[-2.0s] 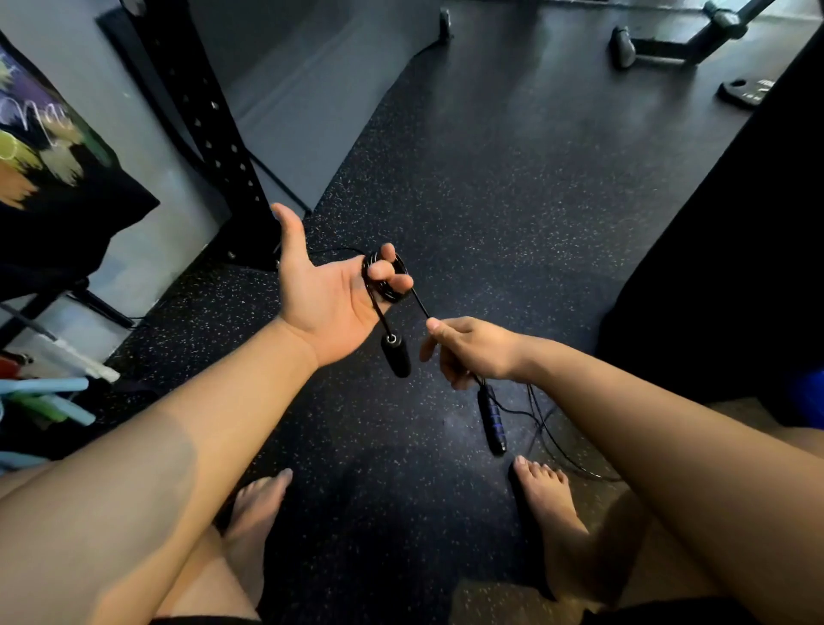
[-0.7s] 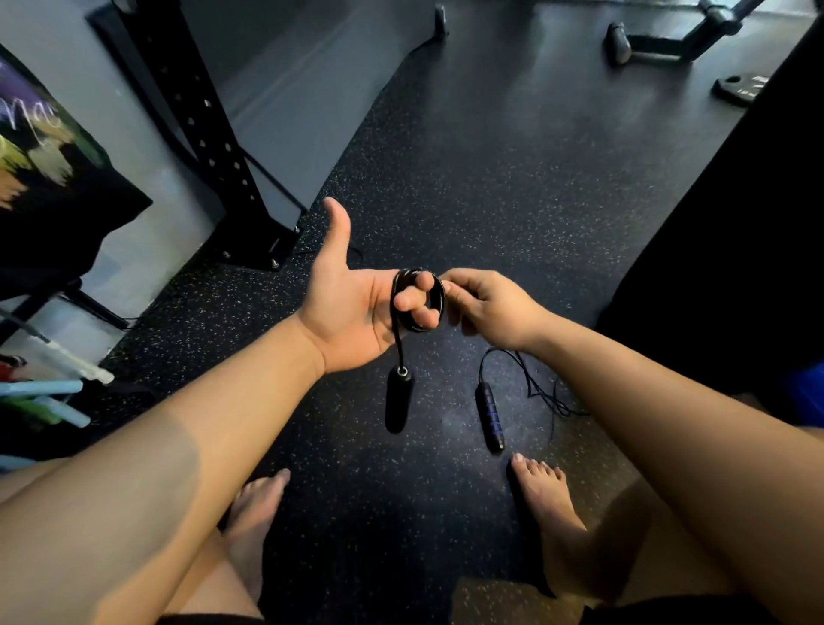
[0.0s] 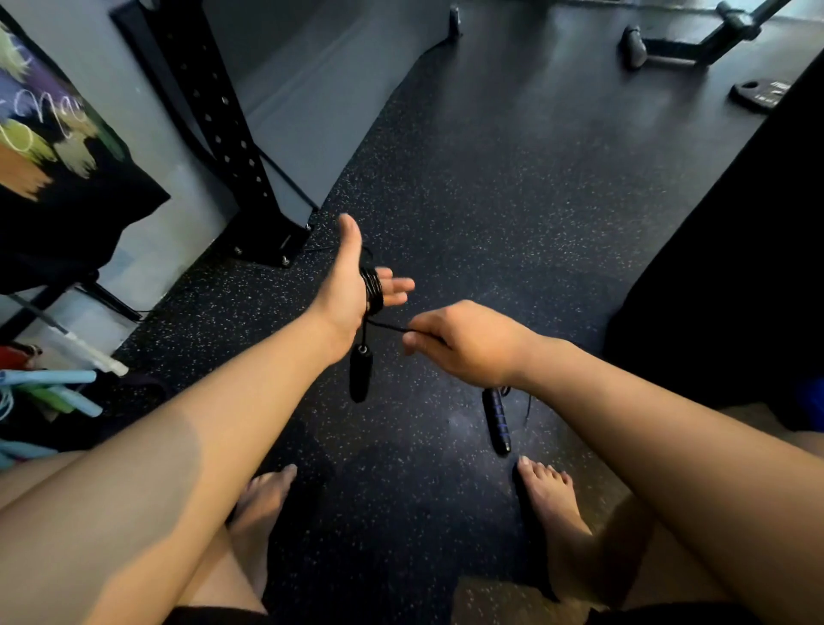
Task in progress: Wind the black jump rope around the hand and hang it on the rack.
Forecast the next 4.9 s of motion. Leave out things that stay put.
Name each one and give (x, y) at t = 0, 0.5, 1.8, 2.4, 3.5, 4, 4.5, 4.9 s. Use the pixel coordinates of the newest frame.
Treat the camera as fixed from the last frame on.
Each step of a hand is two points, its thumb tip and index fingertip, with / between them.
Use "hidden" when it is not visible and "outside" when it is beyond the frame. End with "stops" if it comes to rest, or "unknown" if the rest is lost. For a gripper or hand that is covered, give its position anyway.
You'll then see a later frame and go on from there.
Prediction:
black jump rope: (372, 294) (415, 331) (406, 344) (404, 300) (420, 330) (403, 342) (395, 293) (363, 274)
left hand: (348, 220)/(387, 266) (403, 225)/(439, 342) (415, 249)/(438, 363) (322, 194)/(436, 274) (377, 214)/(452, 340) (348, 211)/(433, 328) (293, 203)/(414, 259) (265, 212)/(349, 220)
right hand: (408, 334)/(419, 346) (441, 293)/(455, 305) (419, 310)/(444, 313) (431, 340)/(437, 363) (441, 297)/(468, 315) (438, 299)/(458, 345) (434, 317)/(446, 365) (415, 349)/(415, 364)

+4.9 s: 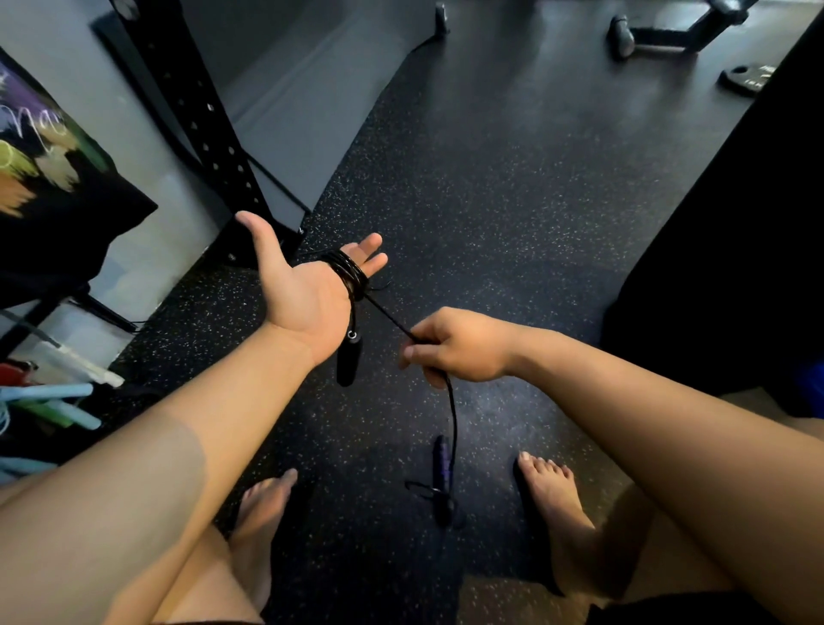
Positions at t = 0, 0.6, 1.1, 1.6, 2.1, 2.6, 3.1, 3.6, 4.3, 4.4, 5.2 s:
black jump rope: (350, 277) (408, 346) (394, 322) (337, 271) (364, 307) (358, 296) (398, 332) (401, 330) (389, 330) (387, 330) (406, 325)
left hand: (246, 218)/(334, 222) (382, 236)/(442, 358) (294, 198)/(409, 283) (253, 189)/(363, 218) (298, 194)/(393, 277) (311, 188)/(370, 266) (411, 257)/(421, 339) (422, 263)/(418, 327) (393, 246)/(416, 307) (394, 246)/(418, 303) (406, 262)/(423, 328)
right hand: (405, 350)/(407, 365) (419, 308)/(434, 307) (422, 321)/(447, 363) (407, 357)/(417, 371) (487, 263)/(477, 293) (465, 357)/(482, 375) (416, 308)/(402, 313) (454, 269)/(467, 286) (419, 314)/(422, 318) (418, 308)/(423, 313) (425, 298)/(430, 312)

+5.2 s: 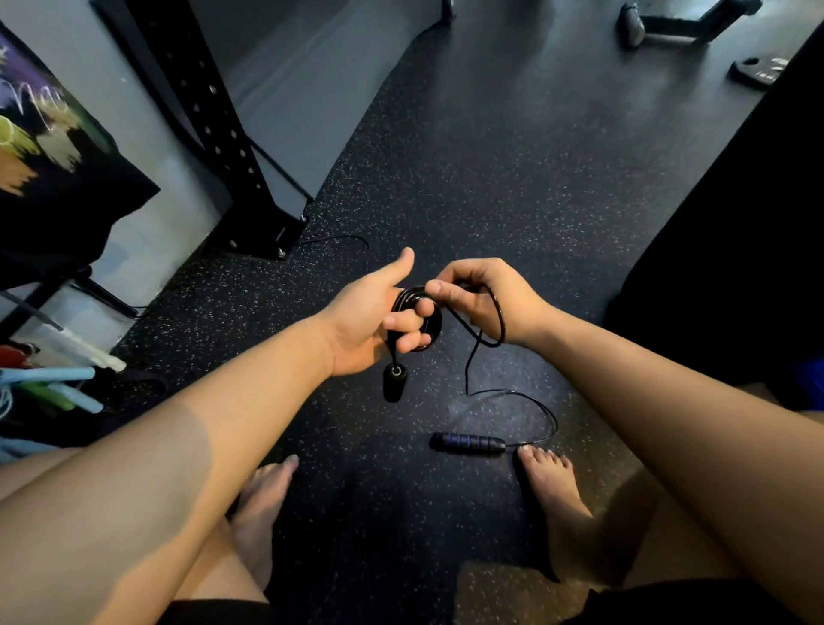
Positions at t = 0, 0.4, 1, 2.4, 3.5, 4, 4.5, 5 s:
black jump rope: (412, 312) (393, 297) (375, 264) (366, 273) (382, 298) (388, 294) (358, 246) (396, 290)
left hand: (413, 248)/(429, 315) (371, 219)/(406, 286) (283, 187)/(391, 225) (279, 188)/(372, 236) (346, 211)/(400, 278) (334, 174)/(415, 276) (252, 179)/(349, 196) (365, 212)/(433, 304)
right hand: (431, 285)/(436, 299) (436, 381)/(437, 313) (425, 314)/(435, 342) (427, 319)/(437, 349) (427, 295)/(454, 309) (492, 288)/(501, 308) (424, 348)/(443, 361) (427, 253)/(445, 277)

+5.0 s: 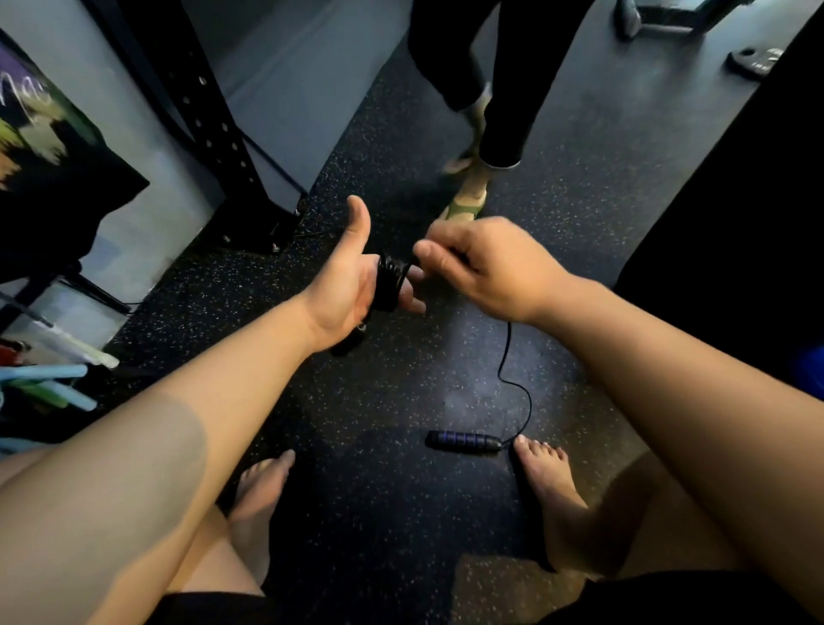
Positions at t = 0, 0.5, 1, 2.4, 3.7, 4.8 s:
black jump rope: (389, 283) (424, 285) (350, 227) (348, 236) (378, 257) (384, 304)
left hand: (355, 204)/(426, 297) (317, 177)/(444, 264) (277, 146)/(355, 189) (258, 165)/(361, 192) (276, 148)/(387, 237) (383, 203)/(399, 335)
right hand: (420, 245)/(438, 269) (435, 248)/(432, 284) (406, 310)/(417, 325) (384, 319)/(394, 335) (400, 285)/(399, 312) (411, 260)/(430, 281)

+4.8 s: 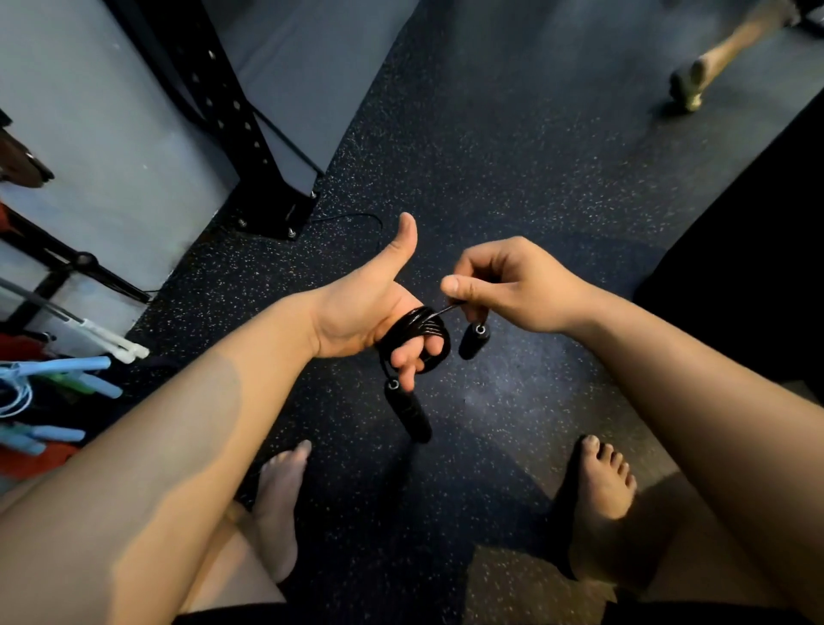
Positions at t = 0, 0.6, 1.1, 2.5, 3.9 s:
black jump rope: (412, 330) (406, 264) (416, 281) (80, 394) (5, 398)
left hand: (413, 221)/(427, 364) (268, 163)/(404, 243) (322, 163)/(422, 276) outside/(53, 396) outside
right hand: (442, 282)/(461, 301) (454, 285)/(421, 305) (438, 268)/(416, 245) (66, 396)/(49, 375) (8, 383)/(6, 375)

